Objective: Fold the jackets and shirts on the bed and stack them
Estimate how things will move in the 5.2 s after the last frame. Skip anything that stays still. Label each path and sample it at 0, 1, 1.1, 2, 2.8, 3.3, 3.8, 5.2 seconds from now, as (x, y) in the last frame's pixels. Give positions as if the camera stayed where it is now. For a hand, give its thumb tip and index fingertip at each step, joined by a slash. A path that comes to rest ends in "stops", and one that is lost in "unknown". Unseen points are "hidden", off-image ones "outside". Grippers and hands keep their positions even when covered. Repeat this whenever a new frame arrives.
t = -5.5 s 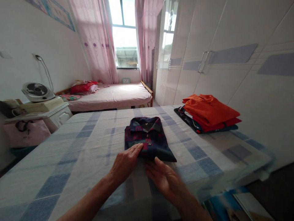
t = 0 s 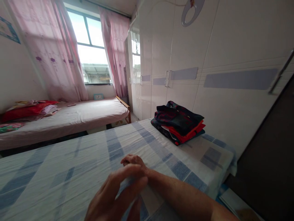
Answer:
navy and red plaid shirt: (177, 118) (177, 118) (173, 116) (144, 131) (101, 152) (53, 187) outside (9, 211)
right hand: (125, 164)/(120, 164) (167, 116)/(165, 112) (180, 113)/(180, 109) (130, 143)/(130, 145) (157, 134)/(155, 133) (149, 143)/(146, 143) (148, 144)/(146, 144) (148, 145)/(145, 145)

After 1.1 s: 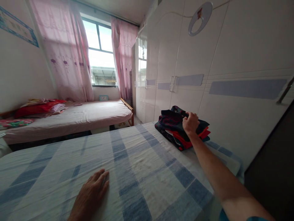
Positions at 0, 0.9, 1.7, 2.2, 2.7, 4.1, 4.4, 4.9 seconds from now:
navy and red plaid shirt: (179, 121) (152, 133) (110, 151) (65, 181) outside (20, 202) stops
orange shirt: (200, 134) (200, 134) (200, 134) (200, 134) (200, 134) (200, 134) (200, 134) (181, 126)
left hand: (105, 181)/(108, 173) (110, 179)/(111, 167) (54, 138)/(61, 135) unknown
right hand: (185, 119)/(185, 114) (136, 145)/(136, 147) (161, 138)/(159, 136) (152, 146)/(150, 146) (152, 148)/(149, 148) (151, 148)/(149, 148) (154, 144)/(151, 144) (180, 125)/(182, 119)

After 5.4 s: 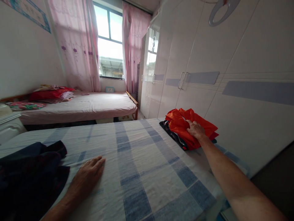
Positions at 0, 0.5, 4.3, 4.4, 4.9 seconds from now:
orange shirt: (189, 125) (174, 132) outside stops
red, white and black jacket: (211, 136) (211, 136) (211, 136) (211, 136) (191, 132)
right hand: (188, 128)/(186, 121) (169, 133)/(165, 131) (121, 171)/(116, 164) (136, 153)/(132, 145) (197, 133)/(199, 133)

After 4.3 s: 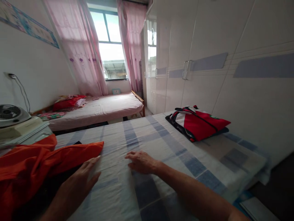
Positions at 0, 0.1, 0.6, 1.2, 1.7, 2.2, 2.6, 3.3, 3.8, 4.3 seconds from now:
red, white and black jacket: (200, 123) (200, 123) (197, 122) (192, 122) (185, 122) (96, 164) (121, 165) (136, 163) (138, 162) (101, 135)
right hand: (131, 163)/(126, 157) (142, 146)/(138, 140) (204, 124)/(207, 123) (198, 116)/(202, 114) (195, 116)/(194, 115) (124, 159)/(124, 161) (172, 128)/(171, 128) (175, 132)/(173, 131) (174, 132)/(172, 131) (183, 127)/(181, 125)

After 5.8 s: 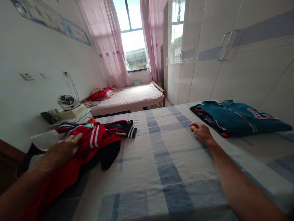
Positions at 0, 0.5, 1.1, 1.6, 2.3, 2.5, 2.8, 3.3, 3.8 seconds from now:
red, white and black jacket: (83, 142) (75, 135) (82, 130) (88, 129) (96, 127) stops
teal zip jacket: (239, 118) (239, 118) (239, 118) (239, 118) (235, 116) (237, 116) (235, 116) (203, 126) (160, 141)
left hand: (76, 137)/(80, 130) (109, 130)/(107, 119) (114, 116)/(110, 115) unknown
right hand: (192, 127)/(190, 127) (190, 128)/(188, 129) (188, 129)/(186, 130) (188, 129)/(184, 130) (238, 117)/(246, 118) (238, 120)/(243, 121) (240, 120)/(244, 117) unknown

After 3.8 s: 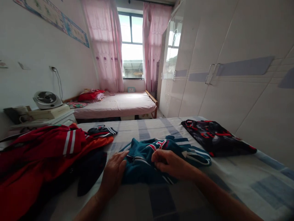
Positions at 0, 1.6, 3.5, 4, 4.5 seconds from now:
teal zip jacket: (154, 158) (136, 171) hidden (17, 165) (64, 138)
right hand: (161, 162)/(157, 159) (195, 144)/(193, 143) (187, 147)/(185, 146) stops

